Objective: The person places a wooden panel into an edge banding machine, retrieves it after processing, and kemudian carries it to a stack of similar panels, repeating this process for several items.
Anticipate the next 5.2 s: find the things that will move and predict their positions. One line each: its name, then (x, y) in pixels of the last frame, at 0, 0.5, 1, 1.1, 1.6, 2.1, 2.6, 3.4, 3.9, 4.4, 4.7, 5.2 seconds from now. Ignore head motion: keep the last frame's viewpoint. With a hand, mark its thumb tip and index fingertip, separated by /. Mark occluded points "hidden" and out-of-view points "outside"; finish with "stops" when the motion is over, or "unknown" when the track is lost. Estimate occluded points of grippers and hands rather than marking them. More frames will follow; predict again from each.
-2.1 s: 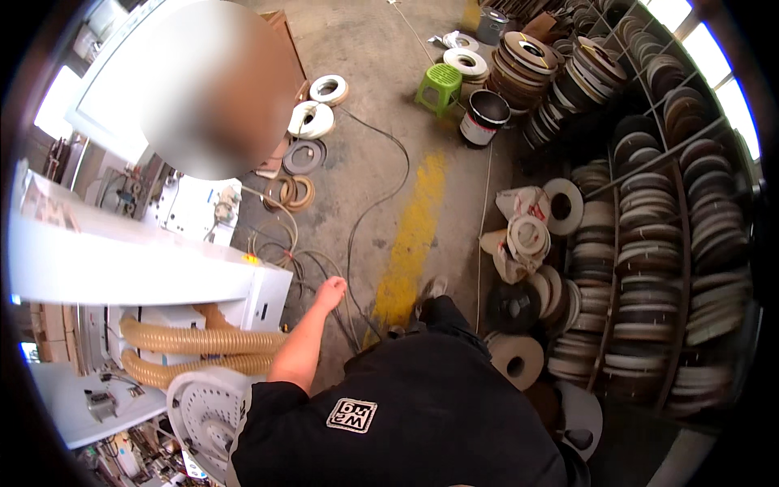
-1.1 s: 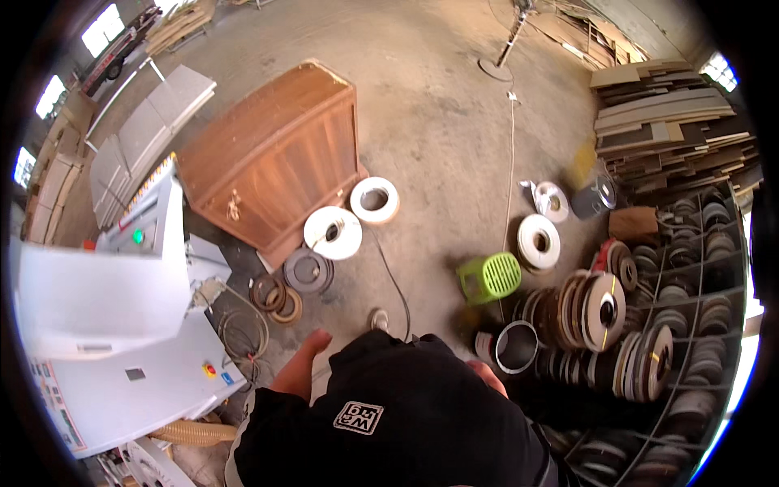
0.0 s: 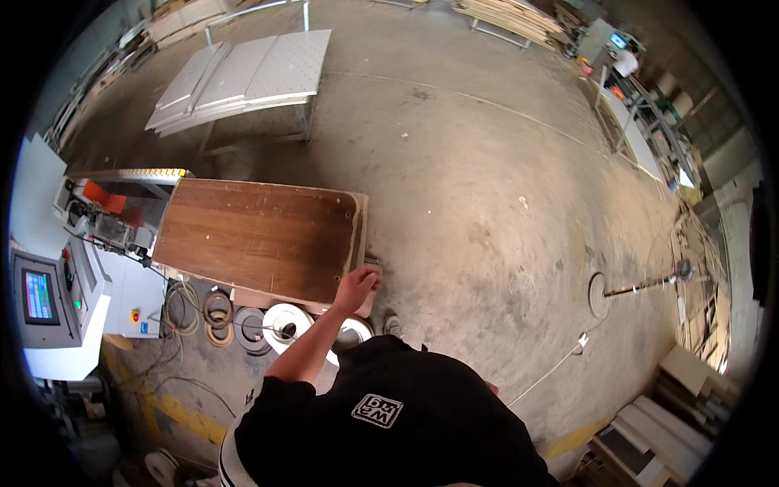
large beige film-covered panel: (290, 65) (290, 65) (290, 65) (290, 65) (290, 65) (290, 65) (288, 65) (287, 55) (256, 92) (204, 140) (185, 155) (167, 161)
left hand: (374, 276)/(379, 276) (402, 199)/(404, 204) (345, 129)/(350, 135) (334, 120)/(338, 125) (317, 112)/(321, 117) (304, 121)/(301, 128) (302, 109)/(302, 119) (283, 129)/(289, 129) (279, 170)/(291, 167) (313, 204)/(311, 205) (316, 187)/(321, 192) (306, 176)/(313, 177)
right hand: (479, 381)/(475, 384) (483, 301)/(482, 303) (454, 145)/(453, 151) (446, 143)/(445, 149) (415, 108)/(417, 115) (398, 103)/(402, 110) (403, 89)/(407, 95) (344, 81)/(345, 90) (309, 85)/(306, 95) (230, 120)/(236, 130) (206, 143)/(217, 147) (192, 151)/(203, 145)

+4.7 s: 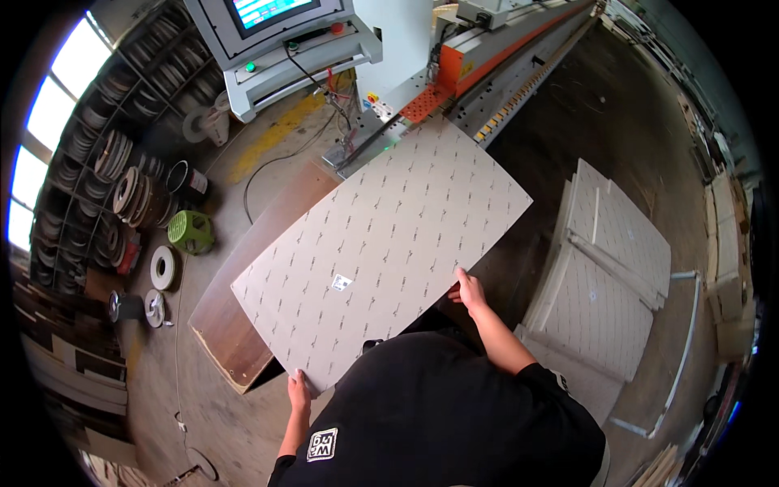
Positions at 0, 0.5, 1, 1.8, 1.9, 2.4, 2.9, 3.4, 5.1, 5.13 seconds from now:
large beige film-covered panel: (383, 247) (424, 161) (453, 137) (563, 27) stops
large beige film-covered panel: (576, 381) (576, 381) (576, 381) (576, 381) (576, 381) (576, 381) (573, 445) (549, 441) (352, 235) (358, 230)
left hand: (298, 370)/(301, 370) (310, 370)/(319, 374) (338, 333)/(345, 337) (361, 340)/(357, 338) (348, 343)/(346, 342) (366, 362)/(362, 363) (445, 395)/(441, 394) (438, 381)/(435, 376) (298, 374)/(303, 375) (299, 374)/(303, 375)
right hand: (460, 270)/(452, 283) (457, 244)/(461, 263) (482, 207)/(485, 226) (474, 387)/(468, 392) (466, 413)/(460, 416) (471, 436)/(460, 431) (470, 433)/(455, 424) (476, 440)/(466, 435) (452, 260)/(453, 276) (450, 258)/(453, 274)

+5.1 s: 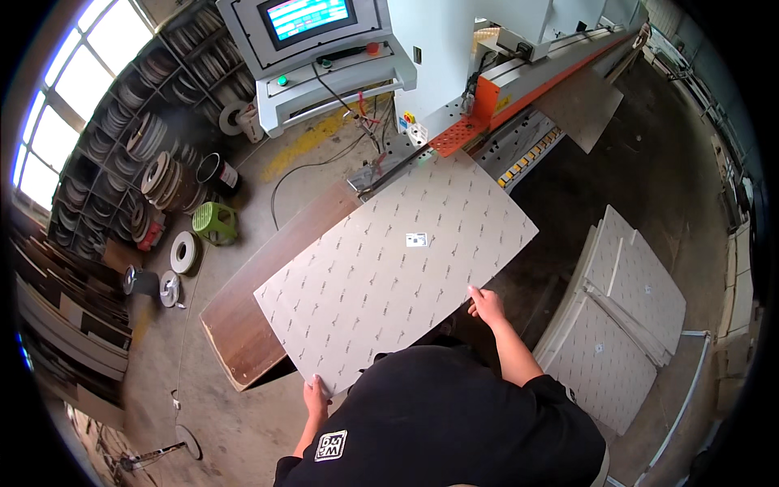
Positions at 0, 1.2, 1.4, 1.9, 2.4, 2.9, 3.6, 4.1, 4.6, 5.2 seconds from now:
large beige film-covered panel: (397, 267) (416, 250) (421, 245) (433, 234) (448, 217) (566, 115) stops
left hand: (314, 376)/(318, 377) (319, 371)/(327, 375) (318, 369)/(328, 374) (340, 355)/(350, 362) (386, 320)/(394, 331) (356, 355)/(352, 354) (388, 339)/(393, 334) (365, 343)/(369, 336) (406, 332)/(409, 330) (427, 288)/(423, 285)
right hand: (471, 287)/(472, 302) (502, 257)/(498, 270) (476, 270)/(475, 285) (496, 249)/(497, 266) (500, 258)/(500, 271) (469, 406)/(462, 414) (444, 430)/(437, 432) (469, 417)/(460, 419) (502, 400)/(492, 402) (542, 360)/(533, 361)

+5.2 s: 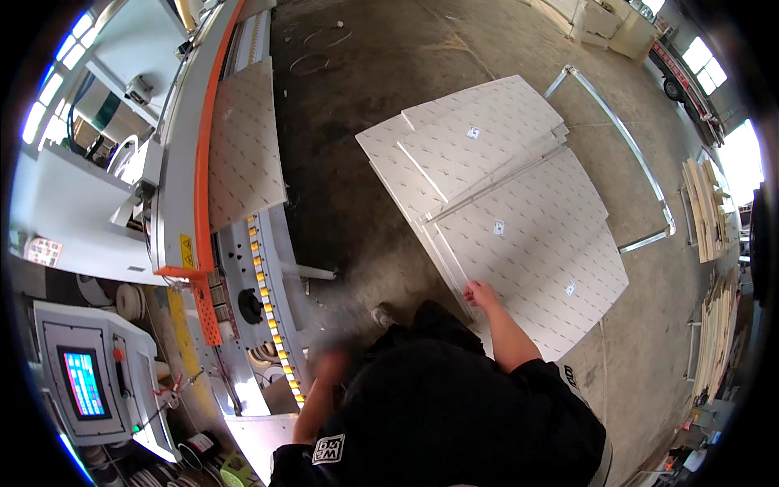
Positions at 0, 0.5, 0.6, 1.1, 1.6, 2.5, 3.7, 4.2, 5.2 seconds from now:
narrow beige film-covered panel: (477, 134) (477, 134) (476, 132) (473, 153) (452, 178) (328, 320) (266, 399) (256, 363) (259, 280)
left hand: (347, 359)/(344, 360) (338, 350)/(338, 349) (337, 352)/(336, 352) (351, 303)/(351, 301) (381, 249)/(381, 253) (314, 427)/(320, 419) (359, 464)/(334, 472) (341, 434)/(312, 441) (309, 313)/(301, 304)
right hand: (468, 282)/(465, 289) (465, 189)/(460, 197) (466, 183)/(459, 191) (463, 211)/(456, 220) (437, 243)/(430, 255) (406, 225)/(399, 230) (288, 332)/(304, 334) (273, 279)/(287, 284) (408, 250)/(413, 251)

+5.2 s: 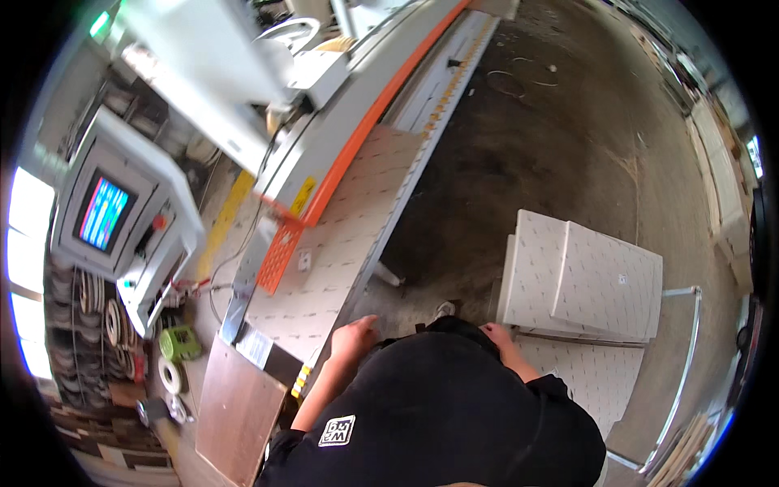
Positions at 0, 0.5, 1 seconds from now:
left hand: (375, 332)/(374, 318) (442, 251)/(444, 244) (479, 160)/(473, 160)
right hand: (480, 328)/(482, 330) (526, 272)/(522, 281) (531, 239)/(525, 251)

